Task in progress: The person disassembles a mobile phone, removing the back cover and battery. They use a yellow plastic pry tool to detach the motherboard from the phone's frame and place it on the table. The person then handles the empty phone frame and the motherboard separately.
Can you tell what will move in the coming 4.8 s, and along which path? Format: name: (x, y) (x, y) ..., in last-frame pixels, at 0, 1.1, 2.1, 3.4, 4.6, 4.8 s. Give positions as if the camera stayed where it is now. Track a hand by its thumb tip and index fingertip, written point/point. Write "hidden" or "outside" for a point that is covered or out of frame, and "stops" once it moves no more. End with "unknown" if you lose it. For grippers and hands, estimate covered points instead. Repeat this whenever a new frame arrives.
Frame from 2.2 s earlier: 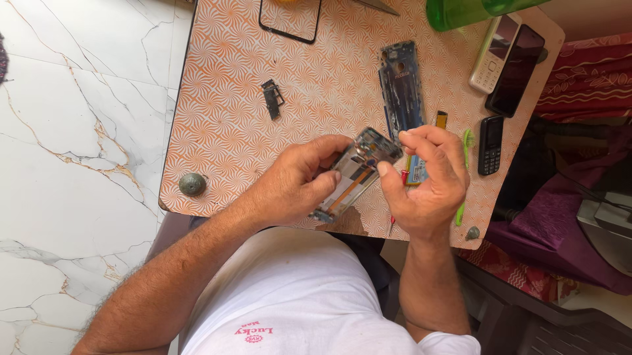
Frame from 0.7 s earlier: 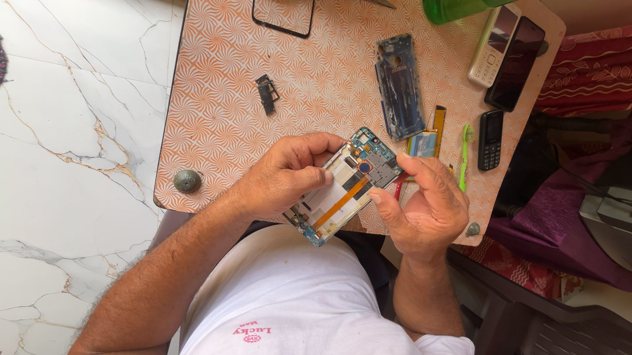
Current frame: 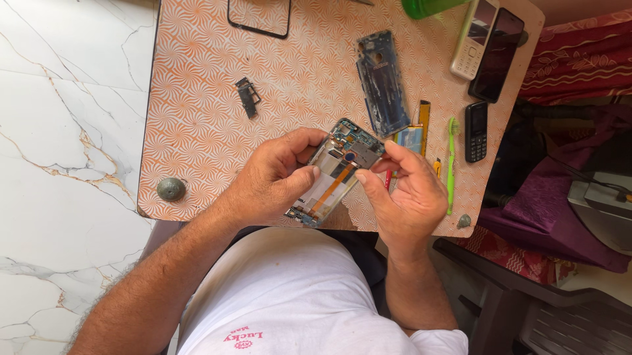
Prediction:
opened smartphone frame with motherboard: (335, 174) (337, 163) (333, 168) (325, 185) (335, 173) (339, 174)
left hand: (312, 175)/(335, 146) (328, 168)/(327, 143) (318, 172)/(328, 145) (316, 175)/(335, 134) (323, 185)/(339, 159) (327, 192)/(342, 164)
right hand: (359, 173)/(389, 145) (350, 166)/(374, 143) (366, 165)/(379, 144) (372, 162)/(383, 145) (369, 179)/(383, 157) (369, 178)/(382, 158)

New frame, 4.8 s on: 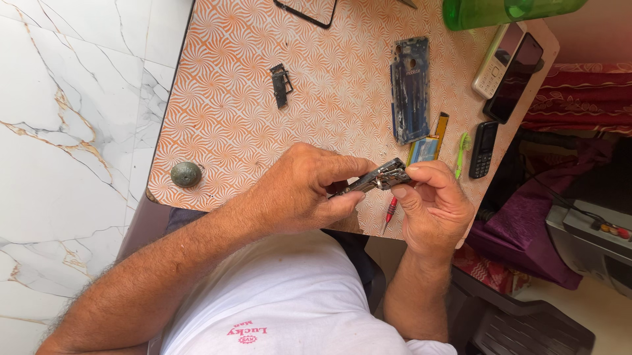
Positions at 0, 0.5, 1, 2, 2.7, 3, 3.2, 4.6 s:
opened smartphone frame with motherboard: (367, 181) (368, 183) (372, 182) (377, 202) (373, 205) (370, 208) (370, 208) (366, 202)
left hand: (358, 200)/(379, 173) (359, 204)/(376, 172) (362, 202)/(381, 171) (367, 201)/(376, 164) (361, 176)/(364, 182) (358, 175)/(361, 181) (360, 172)/(363, 181) (353, 185)/(355, 190)
right hand: (394, 189)/(412, 170) (395, 188)/(414, 170) (397, 186)/(416, 170) (396, 165)/(386, 142) (388, 164)/(376, 143) (389, 165)/(376, 148) (388, 164)/(374, 146) (390, 162)/(385, 140)

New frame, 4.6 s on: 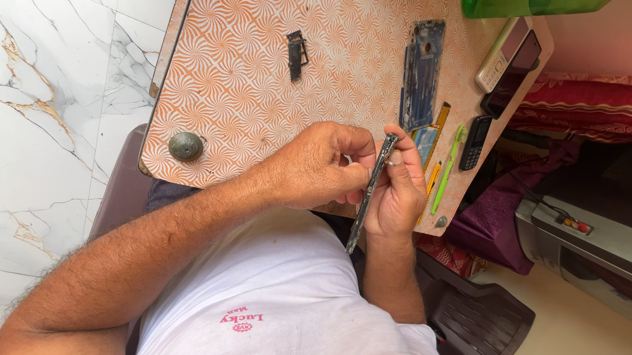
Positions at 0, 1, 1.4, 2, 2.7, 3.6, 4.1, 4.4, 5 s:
left hand: (364, 174)/(364, 180) (361, 179)/(355, 178) (362, 168)/(357, 182) (361, 169)/(355, 181) (360, 170)/(350, 182) (359, 167)/(356, 183) (367, 166)/(358, 188) (362, 168)/(354, 187) (361, 171)/(343, 188)
right hand: (398, 153)/(394, 129) (403, 160)/(404, 134) (400, 158)/(400, 133) (400, 162)/(401, 135) (398, 163)/(398, 137) (397, 163)/(398, 136) (389, 160)/(380, 137) (391, 161)/(386, 136) (393, 163)/(390, 137)

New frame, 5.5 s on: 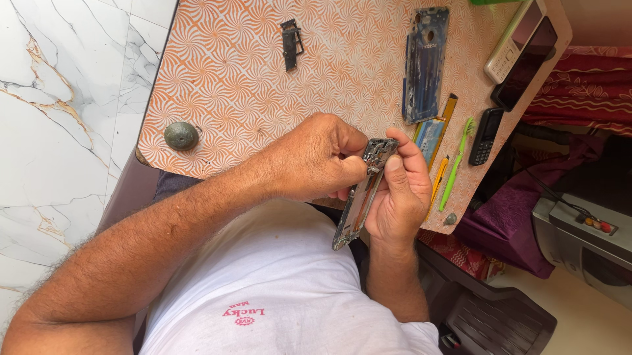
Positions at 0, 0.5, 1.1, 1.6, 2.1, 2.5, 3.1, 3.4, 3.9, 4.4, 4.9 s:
opened smartphone frame with motherboard: (363, 193) (364, 191) (370, 178) (369, 176) (357, 178) (358, 180) (357, 181) (360, 185) (357, 183) (360, 183) (364, 177)
left hand: (359, 167)/(346, 183) (356, 163)/(343, 181) (352, 180)/(379, 154) (344, 178)/(374, 153) (341, 175)/(378, 154) (344, 177)/(375, 162) (348, 179)/(371, 160) (346, 181)/(379, 171) (345, 173)/(374, 153) stops
right hand: (396, 159)/(394, 132) (399, 159)/(400, 133) (393, 172)/(431, 133) (392, 170)/(426, 140) (388, 174)/(421, 145) (384, 175)/(414, 158) (368, 170)/(378, 163) (395, 179)/(436, 150) (384, 187)/(426, 160) stops

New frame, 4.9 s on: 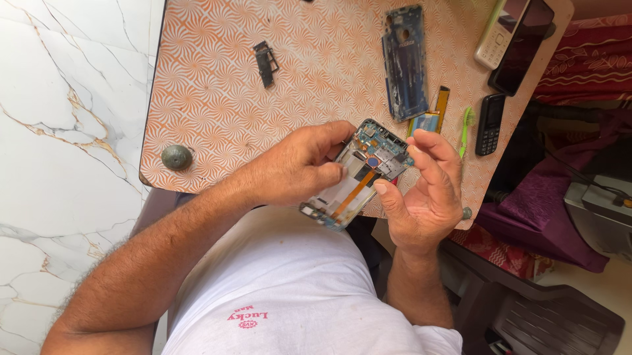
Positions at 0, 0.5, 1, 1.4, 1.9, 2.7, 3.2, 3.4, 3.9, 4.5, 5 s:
opened smartphone frame with motherboard: (355, 175) (365, 174) (355, 160) (347, 164) (349, 166) (342, 174) (344, 172) (341, 172) (338, 170) (341, 169) (350, 170)
left hand: (340, 174)/(365, 149) (345, 177)/(367, 155) (354, 167)/(361, 108) (368, 193)/(355, 106) (366, 186)/(360, 108) (341, 157)/(364, 109) (334, 167)/(363, 106) (336, 163)/(362, 107) (335, 156)/(357, 105) (334, 157)/(358, 104) (337, 161)/(365, 113)
right hand: (374, 184)/(411, 150) (387, 192)/(412, 170) (370, 184)/(401, 144) (361, 187)/(377, 158) (382, 184)/(381, 159) (401, 157)/(396, 154) (395, 166)/(395, 153) (379, 179)/(387, 152) (362, 193)/(370, 161) (364, 197)/(370, 171) (366, 182)/(394, 154)

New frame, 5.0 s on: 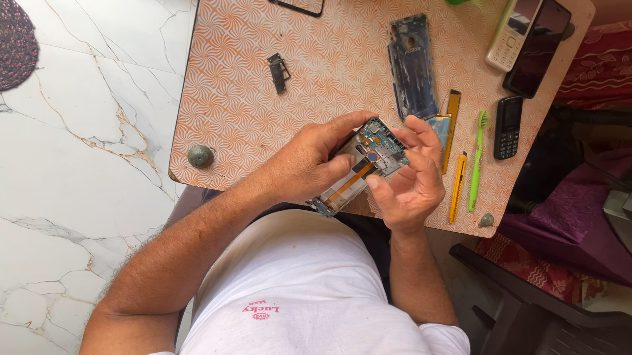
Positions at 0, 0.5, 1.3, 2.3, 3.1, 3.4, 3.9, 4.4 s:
opened smartphone frame with motherboard: (355, 168) (357, 168) (362, 172) (348, 185) (358, 167) (366, 170) (365, 165) (370, 171)
left hand: (344, 160)/(369, 115) (346, 162)/(376, 120) (355, 171)/(376, 143) (354, 166)/(377, 139) (351, 157)/(368, 126) (355, 161)/(371, 136) (367, 204)/(370, 113) (381, 194)/(374, 117)
right hand: (370, 177)/(396, 149) (387, 173)/(396, 157) (387, 183)/(401, 164) (392, 192)/(407, 170) (394, 186)/(413, 158) (376, 198)/(404, 175) (360, 195)/(390, 162) (360, 192)/(389, 166)

